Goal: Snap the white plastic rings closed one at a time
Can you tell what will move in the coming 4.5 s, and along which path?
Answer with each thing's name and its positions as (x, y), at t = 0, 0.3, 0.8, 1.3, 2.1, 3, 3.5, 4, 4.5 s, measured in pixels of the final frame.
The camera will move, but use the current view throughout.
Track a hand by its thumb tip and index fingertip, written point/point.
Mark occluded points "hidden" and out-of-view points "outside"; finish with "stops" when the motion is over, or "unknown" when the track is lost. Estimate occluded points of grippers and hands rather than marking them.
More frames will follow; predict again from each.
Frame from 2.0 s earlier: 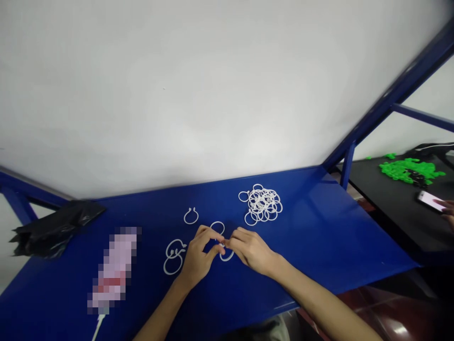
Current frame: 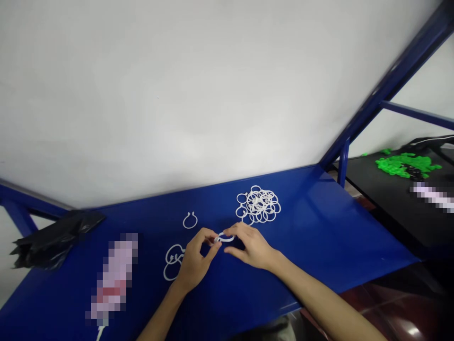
white plastic ring: (226, 238) (231, 240) (230, 244) (228, 250) (221, 240) (246, 216) hidden hidden hidden
white plastic ring: (190, 221) (190, 221) (190, 221) (190, 221) (190, 221) (204, 226) (225, 238) (227, 256) (241, 221)
left hand: (218, 240)/(217, 239) (222, 245)/(221, 243) (221, 242)/(222, 242) (215, 243)/(222, 247) (207, 235)/(212, 237) (206, 232)/(205, 234) (226, 249)/(227, 243) (220, 242)/(223, 251) (207, 232)/(196, 224)
right hand: (225, 252)/(224, 236) (233, 237)/(225, 231) (230, 241)/(223, 236) (228, 246)/(226, 250) (229, 248)/(224, 241) (242, 221)/(238, 218) (229, 235)/(227, 234) (229, 245)/(226, 253) (243, 216)/(238, 214)

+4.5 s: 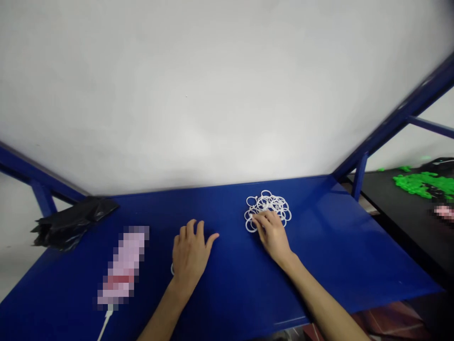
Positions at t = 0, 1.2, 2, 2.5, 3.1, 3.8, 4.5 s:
white plastic ring: hidden (221, 235) (235, 259) (235, 251) (266, 216) hidden hidden
white plastic ring: (174, 269) (174, 269) (174, 269) hidden hidden (228, 243) (233, 257)
left hand: (216, 231)/(205, 222) (225, 242)/(222, 226) (230, 244)/(229, 253) (230, 241)/(227, 240) (215, 235)/(216, 232) (227, 241)/(223, 242) (232, 248)/(228, 251)
right hand: (254, 219)/(249, 217) (243, 233)/(238, 226) (236, 249)/(231, 252) (236, 245)/(232, 241) (263, 214)/(262, 215) (233, 253)/(231, 242) (235, 248)/(230, 254)

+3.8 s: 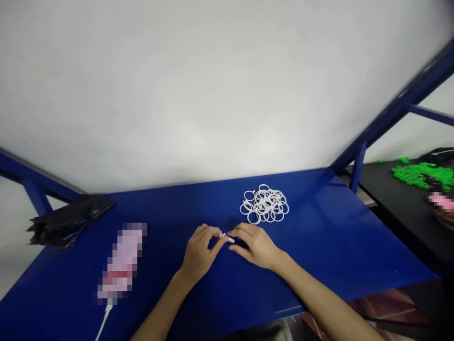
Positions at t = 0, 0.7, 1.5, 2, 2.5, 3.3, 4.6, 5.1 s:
white plastic ring: (226, 238) (231, 251) (231, 258) hidden hidden hidden hidden hidden
pile of white plastic rings: (265, 205) (265, 205) (265, 205) (265, 205) (265, 205) (265, 205) (252, 208) (251, 211)
left hand: (225, 236)/(220, 237) (229, 243)/(225, 245) (230, 248)/(226, 248) (224, 231)/(223, 230) (222, 232)/(224, 234) (223, 235)/(225, 233) (237, 233)/(240, 223) (235, 230)/(235, 228)
right hand: (230, 247)/(229, 237) (232, 242)/(228, 249) (230, 250)/(227, 258) (252, 194)/(252, 194) (257, 200)/(252, 195) (243, 237)/(239, 231) (250, 213)/(252, 203) (254, 210)/(255, 202)

